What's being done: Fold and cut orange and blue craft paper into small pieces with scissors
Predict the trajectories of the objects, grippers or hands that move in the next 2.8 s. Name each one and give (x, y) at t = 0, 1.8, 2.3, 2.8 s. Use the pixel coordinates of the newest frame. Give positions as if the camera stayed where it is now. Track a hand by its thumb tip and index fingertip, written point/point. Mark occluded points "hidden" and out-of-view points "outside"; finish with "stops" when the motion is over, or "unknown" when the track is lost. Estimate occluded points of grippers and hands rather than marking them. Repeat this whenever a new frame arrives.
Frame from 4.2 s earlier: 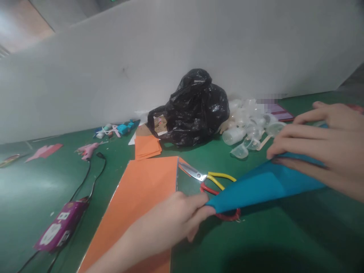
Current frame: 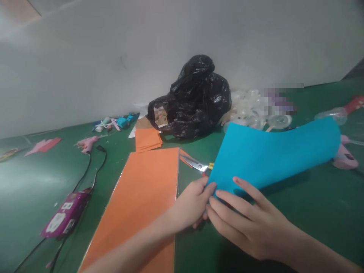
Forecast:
blue paper sheet: (273, 155) (290, 169) (281, 165) (273, 163)

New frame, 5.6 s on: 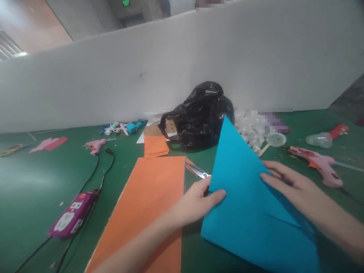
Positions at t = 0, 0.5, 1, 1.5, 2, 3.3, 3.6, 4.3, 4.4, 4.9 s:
blue paper sheet: (253, 205) (236, 198) (244, 196) (223, 200) (218, 207) (251, 199) (257, 205) (218, 152) (213, 146) (216, 140)
scissors with red and yellow handles: (200, 173) (200, 173) (200, 173) (200, 173) (200, 173) (200, 173) (200, 173) (200, 173) (200, 173) (220, 186)
left hand: (230, 191)/(231, 183) (232, 203)/(235, 187) (208, 187)/(214, 174) (199, 181)/(202, 168) (200, 183)/(203, 169) (192, 168)/(184, 154) (206, 183)/(209, 169) (184, 170)/(176, 184) (183, 170)/(175, 185) (192, 172)/(190, 190)
right hand: (267, 175)/(258, 166) (239, 206)/(236, 176) (267, 171)/(255, 170) unknown

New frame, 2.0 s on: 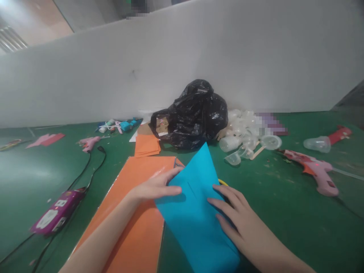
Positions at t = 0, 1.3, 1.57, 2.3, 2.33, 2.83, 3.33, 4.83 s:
blue paper sheet: (200, 212) (231, 206) (236, 214) (205, 154) (201, 148) (204, 142) (189, 122) (225, 169)
scissors with red and yellow handles: (222, 183) (222, 183) (222, 183) (222, 183) (222, 183) (207, 190) (231, 185) (282, 179)
left hand: (182, 186)/(190, 171) (175, 170)/(166, 156) (189, 187)/(191, 173) (167, 172)/(159, 186) (167, 172)/(157, 187) (176, 174)/(174, 193) (174, 175)/(173, 185) (198, 194)/(201, 186)
right hand: (218, 211)/(206, 203) (253, 189)/(237, 174) (241, 189)/(219, 188) unknown

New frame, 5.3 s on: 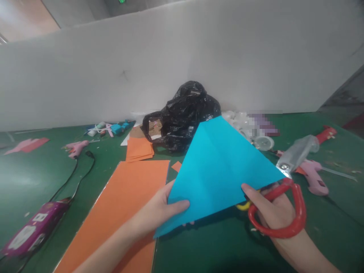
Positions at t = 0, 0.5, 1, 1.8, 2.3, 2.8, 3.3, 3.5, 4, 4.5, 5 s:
blue paper sheet: (216, 168) (219, 182) (205, 171) (198, 175) (188, 167) (197, 174) (204, 181) (205, 180) (208, 179) stops
scissors with red and yellow handles: (284, 178) (265, 183) (276, 186) (266, 185) (276, 201) (290, 221) stops
left hand: (193, 201)/(193, 185) (210, 233)/(204, 200) (194, 205)/(195, 210) (187, 205)/(194, 196) (170, 191)/(177, 183) (183, 200)/(187, 192) (194, 221)/(198, 207) (192, 222)/(197, 205) (194, 216)/(198, 204) (192, 214)/(196, 203) (198, 215)/(200, 206)
right hand: (241, 181)/(243, 176) (229, 193)/(243, 201) (233, 190)/(237, 193) (232, 191)/(236, 199) unknown

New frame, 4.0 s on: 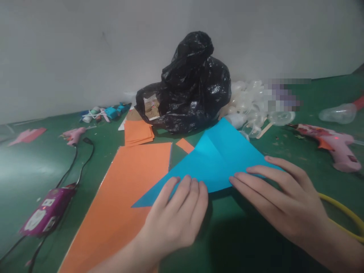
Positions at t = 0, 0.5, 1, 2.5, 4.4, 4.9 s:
blue paper sheet: (215, 159) (215, 160) (217, 160) (228, 159) (253, 145) (248, 234)
left hand: (200, 200)/(204, 187) (198, 198)/(201, 186) (204, 199)/(206, 188) (192, 192)/(194, 187) (165, 182)/(176, 182) (102, 214)/(94, 231)
right hand: (251, 187)/(230, 185) (239, 187)/(226, 182) (235, 189)/(223, 183) (238, 190)/(221, 186) (255, 166)/(240, 165) unknown

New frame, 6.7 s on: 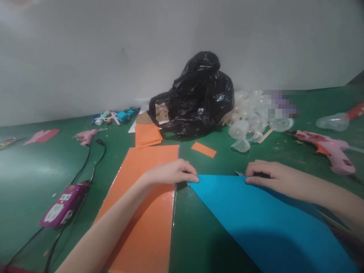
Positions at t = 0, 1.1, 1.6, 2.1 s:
blue paper sheet: (267, 220) (272, 217) (274, 202) (274, 208)
right hand: (244, 177)/(248, 184) (244, 170)/(245, 176) (204, 208)/(198, 195) (200, 204)/(194, 189)

